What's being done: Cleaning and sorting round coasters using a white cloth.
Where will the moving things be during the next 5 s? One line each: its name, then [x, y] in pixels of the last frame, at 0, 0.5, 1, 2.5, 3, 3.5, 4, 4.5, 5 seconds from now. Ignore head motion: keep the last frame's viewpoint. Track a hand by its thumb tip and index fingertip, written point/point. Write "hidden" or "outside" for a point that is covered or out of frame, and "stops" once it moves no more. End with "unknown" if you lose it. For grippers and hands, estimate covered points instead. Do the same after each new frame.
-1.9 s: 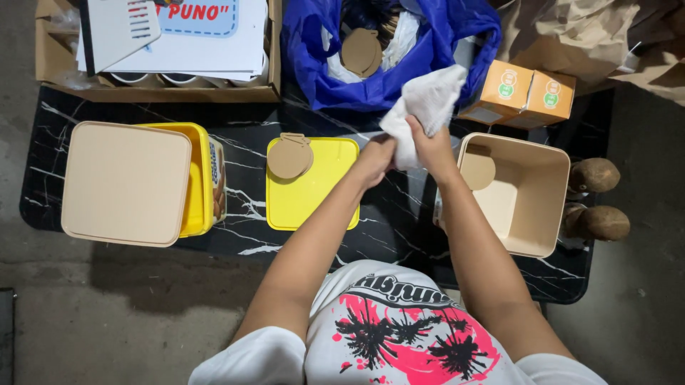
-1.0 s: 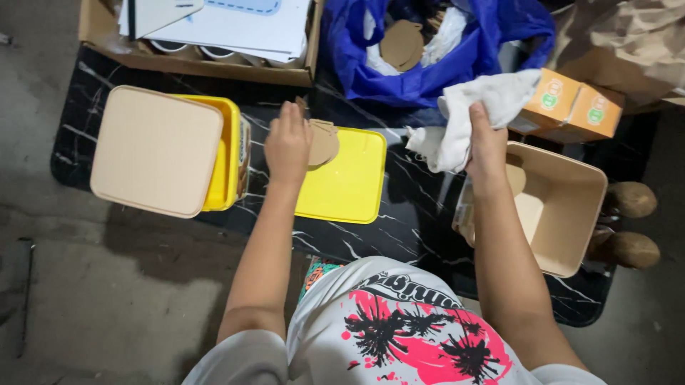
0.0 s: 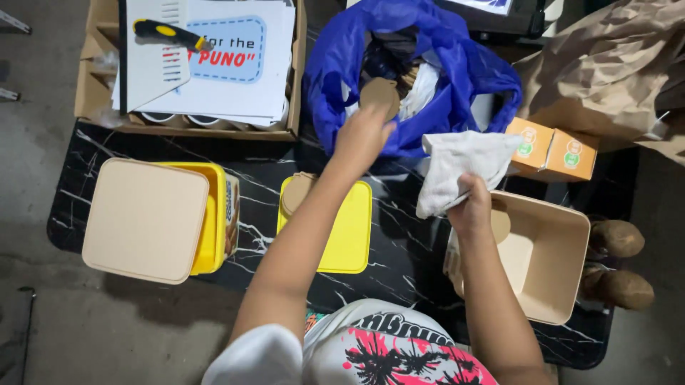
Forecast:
white cloth: [462, 163] [476, 170] [469, 161] [454, 168] [470, 160] [480, 158] [450, 157] [444, 172] [475, 158]
round brown coaster: [380, 96] [385, 100] [399, 98] [432, 175] [438, 173] [433, 165] [418, 170] [403, 175] [331, 179]
left hand: [392, 129]/[386, 109] [387, 73]/[388, 69] [407, 107]/[400, 101] [421, 193]/[417, 192] [435, 198]/[429, 195] [429, 185]/[428, 184] [418, 200]/[416, 198] [399, 179]/[398, 166] [318, 171]/[317, 168]
right hand: [464, 174]/[456, 156] [476, 178]/[472, 156] [484, 166]/[471, 149] [462, 162]/[445, 155] [465, 157]/[455, 154] [470, 157]/[459, 149] [435, 163]/[439, 160] [428, 178]/[428, 163] [471, 156]/[478, 142]

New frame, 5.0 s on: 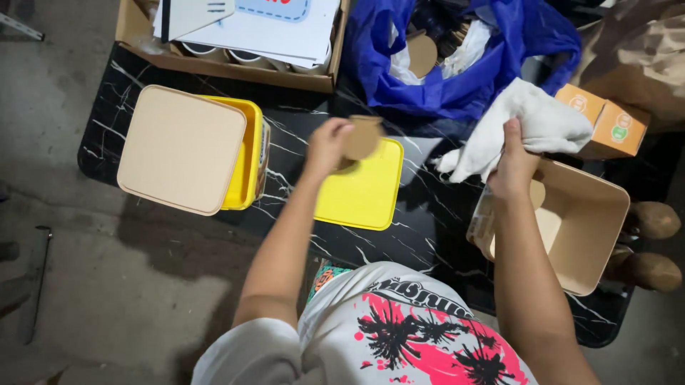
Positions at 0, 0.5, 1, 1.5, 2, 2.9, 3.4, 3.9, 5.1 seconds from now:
white cloth: [516, 124] [497, 135] [508, 142] [503, 141] [495, 135] [502, 129] [480, 127] [514, 129] [488, 129]
round brown coaster: [362, 137] [334, 152] stops
round brown coaster: [421, 55] [421, 55] [435, 54] [449, 54] [455, 124] [458, 156] [464, 149] [471, 141] hidden
left hand: [350, 127]/[348, 125] [369, 115]/[366, 103] [436, 44]/[430, 37] [448, 71]/[447, 14] [455, 159]/[456, 87] [452, 175]/[466, 144] [452, 160]/[462, 142] [469, 146]/[467, 140] [453, 143]/[458, 144]
right hand: [512, 121]/[522, 108] [498, 129]/[506, 117] [513, 145]/[516, 133] [517, 144]/[516, 128] [524, 144]/[496, 112] [488, 125]/[480, 135] [490, 118]/[466, 120] [510, 123]/[500, 121] [475, 130]/[471, 121]

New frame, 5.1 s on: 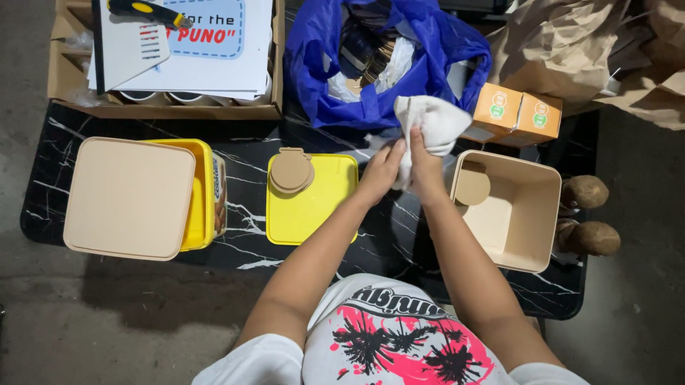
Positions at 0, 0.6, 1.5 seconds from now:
white cloth: [428, 126] [432, 120] [422, 140]
left hand: [400, 143]/[406, 144] [399, 160]/[398, 148] [277, 160]/[264, 148]
right hand: [417, 129]/[413, 121] [430, 113]/[420, 114] [422, 132]/[418, 126]

